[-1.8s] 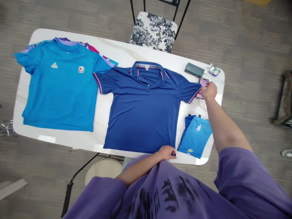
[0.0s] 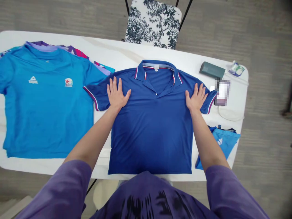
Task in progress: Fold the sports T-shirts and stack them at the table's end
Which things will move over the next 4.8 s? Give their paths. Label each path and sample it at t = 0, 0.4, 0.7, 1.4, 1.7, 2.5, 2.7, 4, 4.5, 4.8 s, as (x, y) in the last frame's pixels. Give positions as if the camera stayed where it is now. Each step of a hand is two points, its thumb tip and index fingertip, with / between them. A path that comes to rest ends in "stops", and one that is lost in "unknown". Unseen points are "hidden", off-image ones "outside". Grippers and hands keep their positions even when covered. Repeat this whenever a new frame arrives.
navy blue polo shirt: (153, 119) (149, 126) (146, 131) (146, 132) (146, 133) (150, 149) (160, 147) (185, 143) (191, 144) (167, 138)
left hand: (131, 91)/(120, 79) (118, 113)/(108, 97) (125, 149)/(123, 130) (78, 97)/(76, 94) (78, 97)/(76, 96) (128, 78)/(122, 76) (155, 79)/(151, 79) (225, 114)/(222, 107) (226, 105)/(224, 104) unknown
right hand: (188, 91)/(198, 84) (162, 135)/(170, 121) (142, 164)/(151, 152) (99, 183)/(106, 177) (97, 183)/(105, 177) (126, 210)/(125, 205) (146, 202)/(146, 197) (203, 179)/(202, 177) (200, 190)/(199, 189) (176, 199)/(175, 195)

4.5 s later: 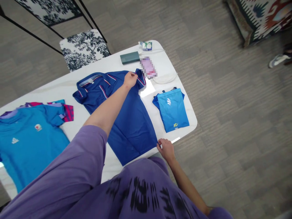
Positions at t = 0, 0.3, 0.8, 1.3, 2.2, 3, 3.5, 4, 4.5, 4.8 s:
navy blue polo shirt: (127, 117) (112, 124) (100, 124) (103, 131) (103, 147) (60, 141) (94, 112) (95, 111) (95, 113) (81, 124)
right hand: (159, 144)/(158, 144) (139, 159)/(139, 157) (133, 154)/(131, 149) (142, 158)/(140, 156) (145, 170)/(144, 167) (99, 115)/(102, 112) (97, 104)/(96, 95) (102, 94)/(105, 86) (103, 94)/(106, 92) (98, 107)/(101, 104)

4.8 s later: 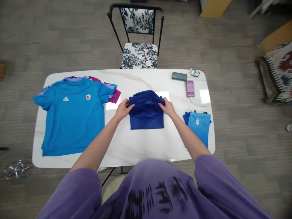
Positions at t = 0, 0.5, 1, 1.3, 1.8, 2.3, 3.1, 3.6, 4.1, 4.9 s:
navy blue polo shirt: (147, 111) (166, 143) (198, 130) (193, 126) (197, 129) stops
light blue sports T-shirt: (74, 116) (74, 116) (74, 116) (74, 116) (74, 116) (74, 116) (78, 118) (77, 118) (85, 117) (148, 119)
left hand: (135, 105)/(131, 104) (155, 169)/(150, 160) (200, 124)/(195, 120) (203, 139)/(205, 128) (179, 147)/(177, 137) (99, 154)/(96, 151) (84, 150)/(88, 149) (84, 152)/(88, 152) (101, 152)/(104, 154) (178, 148)/(179, 150)
right hand: (159, 103)/(160, 102) (202, 172)/(203, 167) (233, 128)/(236, 122) (209, 131)/(210, 123) (207, 136)/(208, 127) (151, 149)/(151, 147) (97, 93)/(100, 91) (100, 89)/(102, 88) (113, 89)/(114, 87) (181, 88)/(182, 87)

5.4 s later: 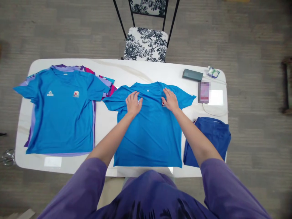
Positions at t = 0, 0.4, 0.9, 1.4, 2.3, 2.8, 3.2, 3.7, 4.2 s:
light blue sports T-shirt: (149, 123) (149, 120) (149, 116) (147, 115) (148, 117) (147, 122) (147, 127) (149, 127) (150, 123)
left hand: (142, 100)/(139, 94) (143, 82)/(139, 76) (130, 97)/(124, 87) (137, 125)/(132, 114) (130, 145)/(124, 133) (125, 167)/(117, 152) (113, 175)/(111, 161) (78, 136)/(80, 130) unknown
right hand: (163, 98)/(163, 90) (158, 89)/(162, 78) (176, 95)/(181, 88) (181, 102)/(187, 93) (162, 136)/(167, 127) (160, 164)/(171, 154) (156, 172)/(168, 162) (115, 181)/(117, 177) (101, 170)/(105, 168)

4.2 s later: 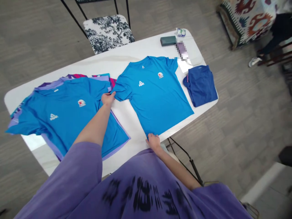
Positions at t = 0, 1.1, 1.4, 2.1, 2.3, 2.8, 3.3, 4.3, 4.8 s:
light blue sports T-shirt: (157, 96) (165, 95) (170, 94) (174, 95) (175, 96) (177, 93) (165, 96) (163, 101) (165, 102)
right hand: (147, 140)/(149, 138) (175, 136)/(174, 136) (179, 126)/(178, 123) (196, 113)/(194, 112) (198, 110)/(197, 110) (198, 113)/(196, 113) (178, 126)/(177, 125) (189, 123)/(185, 123) (190, 125)/(186, 126)

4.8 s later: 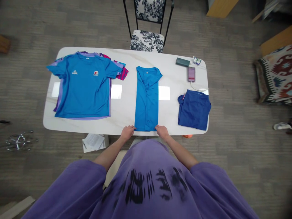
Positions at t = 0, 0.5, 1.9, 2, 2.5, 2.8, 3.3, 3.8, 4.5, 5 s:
light blue sports T-shirt: (147, 99) (143, 108) (148, 87) (148, 87) (148, 89) (149, 88) (185, 114) (211, 105) (207, 106) (190, 110)
left hand: (134, 131)/(137, 130) (131, 139)/(133, 139) (147, 80)/(144, 75) (145, 78)/(143, 72) (140, 78)/(139, 76) (141, 81)/(138, 80) (169, 113)/(167, 110) (201, 95)/(198, 91) (167, 128)/(161, 123) (124, 129)/(123, 129)
right hand: (159, 130)/(156, 130) (155, 140)/(153, 139) (150, 83)/(152, 78) (153, 80)/(155, 75) (158, 79)/(158, 79) (161, 84)/(160, 83) (199, 122)/(198, 120) (224, 98)/(224, 94) (202, 104)/(202, 98) (173, 133)/(174, 136)

